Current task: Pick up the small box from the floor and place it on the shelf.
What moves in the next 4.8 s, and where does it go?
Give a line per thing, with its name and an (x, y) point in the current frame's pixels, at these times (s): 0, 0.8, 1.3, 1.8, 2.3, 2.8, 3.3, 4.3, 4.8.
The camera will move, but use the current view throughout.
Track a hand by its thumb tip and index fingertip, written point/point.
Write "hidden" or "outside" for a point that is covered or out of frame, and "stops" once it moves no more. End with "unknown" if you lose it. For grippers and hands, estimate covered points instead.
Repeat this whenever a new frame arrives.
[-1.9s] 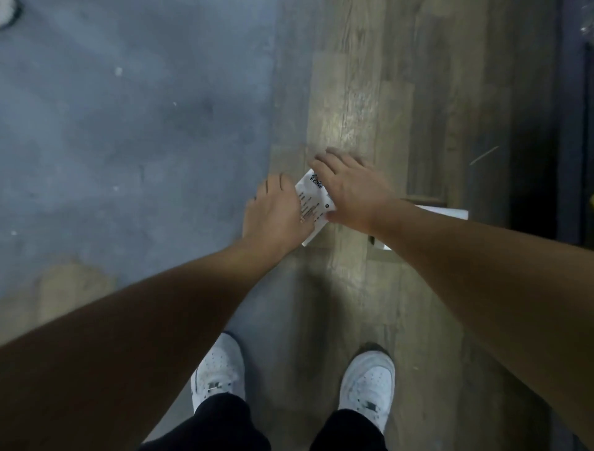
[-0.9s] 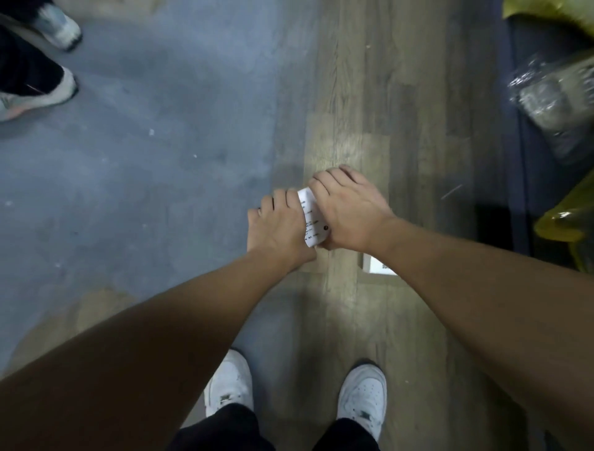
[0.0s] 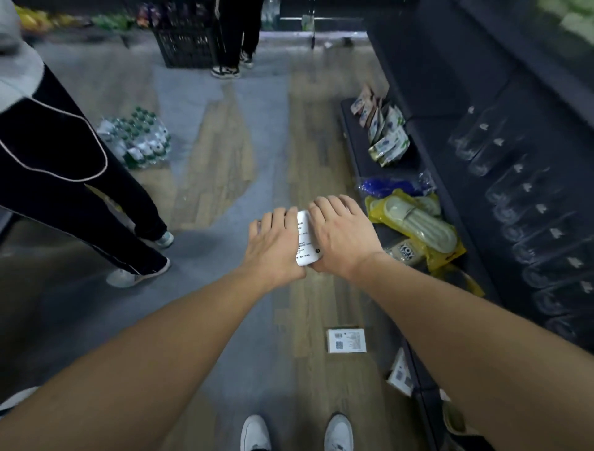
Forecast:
small white and black box: (306, 238) (411, 107) outside hidden hidden hidden hidden hidden hidden
left hand: (306, 262)/(296, 211) (383, 163)/(406, 58) outside unknown
right hand: (311, 257)/(316, 213) (416, 159)/(457, 51) outside unknown

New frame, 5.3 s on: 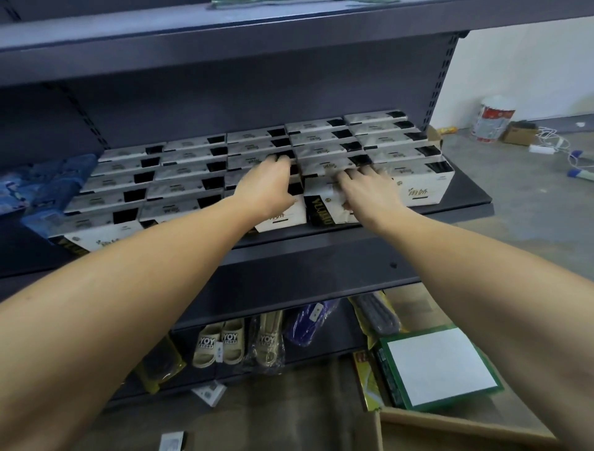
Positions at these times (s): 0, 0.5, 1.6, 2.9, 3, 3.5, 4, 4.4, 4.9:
small white and black box: (336, 200) (337, 204) (337, 210) (333, 198) (331, 196) (357, 192) (354, 191) (353, 192) (348, 196)
left hand: (286, 194)/(285, 169) (296, 188)/(295, 163) (306, 189)/(303, 169) (290, 189)/(288, 167) (289, 189)/(286, 166) (353, 186)/(349, 168) (339, 183)/(346, 174) (334, 184)/(344, 176) (302, 200)/(295, 179)
right hand: (354, 203)/(345, 177) (356, 200)/(344, 175) (353, 208)/(339, 178) (352, 193)/(334, 170) (349, 190)/(334, 169) (405, 188)/(397, 159) (433, 183)/(416, 169) (417, 182)/(401, 174) (323, 205)/(308, 166)

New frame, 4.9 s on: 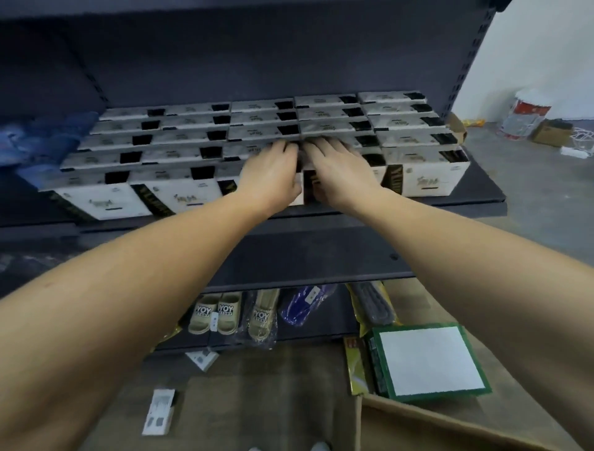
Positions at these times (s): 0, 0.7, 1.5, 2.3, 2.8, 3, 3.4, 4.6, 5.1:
small white and black box: (345, 179) hidden hidden hidden hidden hidden hidden hidden (358, 171)
small white and black box: (160, 412) (160, 412) (160, 412) (160, 412) (162, 413) (164, 413) (124, 418) outside (104, 223)
left hand: (296, 179)/(291, 156) outside outside (140, 433)/(112, 434) (171, 425)/(142, 421) (170, 427)/(146, 422) (126, 438)/(101, 429) outside (79, 285)/(26, 170)
right hand: (319, 186)/(306, 143) outside outside (149, 423)/(123, 412) (174, 413)/(147, 404) (172, 410)/(152, 407) (136, 417)/(114, 408) outside (107, 270)/(99, 184)

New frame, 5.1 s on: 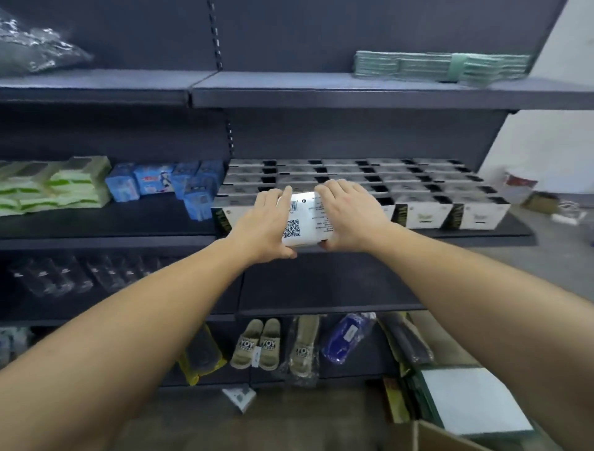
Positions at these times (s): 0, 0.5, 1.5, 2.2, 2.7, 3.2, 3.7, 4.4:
small white and black box: (305, 219) (417, 228) (426, 239) (438, 227) (381, 219) (285, 175) (256, 161) (249, 145)
left hand: (299, 254)/(288, 182) (403, 253)/(397, 205) (409, 240)/(403, 199) (418, 244)/(412, 205) (359, 232)/(356, 195) (267, 186)/(264, 158) (233, 178)/(234, 161) (234, 171)/(234, 159)
right hand: (317, 245)/(319, 193) (430, 262)/(426, 195) (420, 245)/(414, 209) (443, 237)/(439, 200) (386, 227)/(378, 194) (307, 182)/(298, 156) (269, 166)/(266, 143) (261, 151)/(259, 135)

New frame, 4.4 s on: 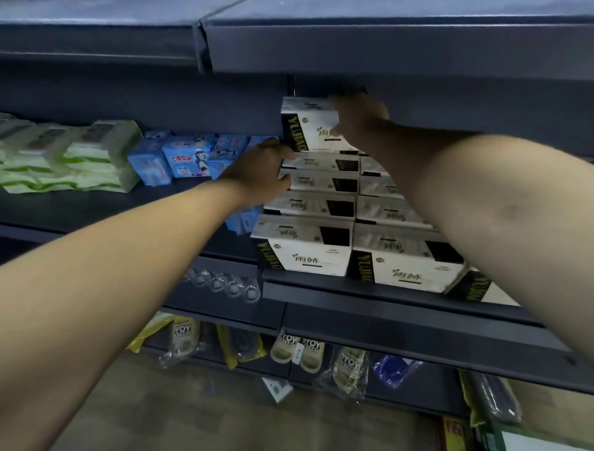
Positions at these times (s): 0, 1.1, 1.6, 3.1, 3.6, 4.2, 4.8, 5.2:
small white and black box: (278, 389) (278, 389) (278, 389) (271, 386) (269, 414) (263, 413) (206, 390) (158, 328)
left hand: (289, 175)/(292, 152) (199, 246)/(183, 214) (123, 384)/(101, 353) (262, 411)/(257, 393) (269, 438)/(255, 399) (260, 434)/(249, 410) (195, 421)/(185, 377) (141, 376)/(122, 306)
right hand: (336, 133)/(336, 103) (231, 232)/(225, 190) (135, 366)/(112, 337) (276, 410)/(274, 385) (278, 430)/(264, 400) (272, 412)/(263, 402) (221, 397)/(211, 368) (179, 356)/(158, 301)

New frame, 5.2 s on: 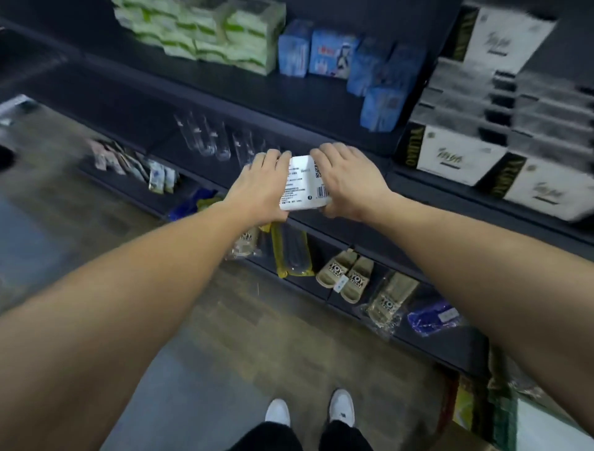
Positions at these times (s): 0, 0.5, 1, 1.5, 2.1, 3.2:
small white and black box: (303, 183) (463, 91) outside outside outside outside
left hand: (288, 213)/(287, 152) (371, 149)/(415, 55) outside outside (591, 110)/outside (533, 79)/(537, 57)
right hand: (321, 206)/(317, 155) (453, 151)/(471, 73) outside outside outside (590, 64)/outside

